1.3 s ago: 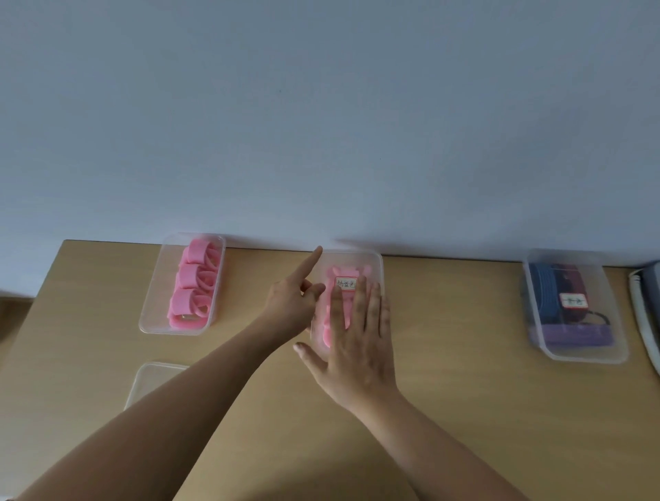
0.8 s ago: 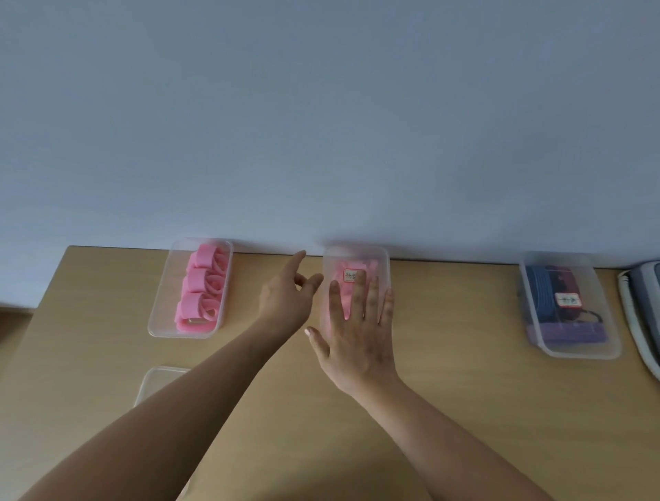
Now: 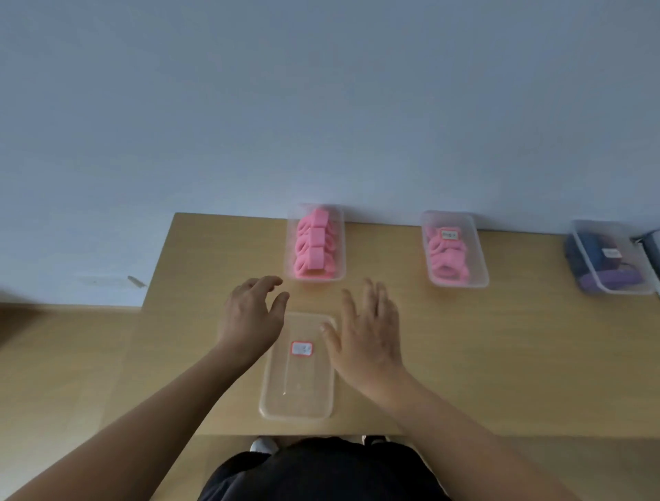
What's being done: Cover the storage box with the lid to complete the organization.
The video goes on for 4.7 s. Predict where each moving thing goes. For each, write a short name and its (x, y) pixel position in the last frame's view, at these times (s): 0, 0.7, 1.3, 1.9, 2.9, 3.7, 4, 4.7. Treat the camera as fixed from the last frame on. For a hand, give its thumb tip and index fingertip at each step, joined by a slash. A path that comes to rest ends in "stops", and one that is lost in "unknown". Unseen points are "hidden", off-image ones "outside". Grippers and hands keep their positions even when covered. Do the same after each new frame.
clear plastic lid with label: (299, 366) (295, 331) (317, 245) (319, 253) stops
left hand: (282, 294)/(279, 281) (236, 299)/(239, 294) (285, 225)/(291, 233) (298, 248)/(291, 249) (298, 245)/(290, 248) (297, 244)/(288, 221) (297, 247)/(293, 210) (297, 244)/(289, 208)
right hand: (324, 321)/(346, 288) (257, 350)/(282, 306) (281, 245)/(306, 222) (286, 254)/(310, 227) (283, 282)/(309, 225) (305, 234)/(323, 212) (308, 233)/(323, 214) (307, 254)/(326, 225)

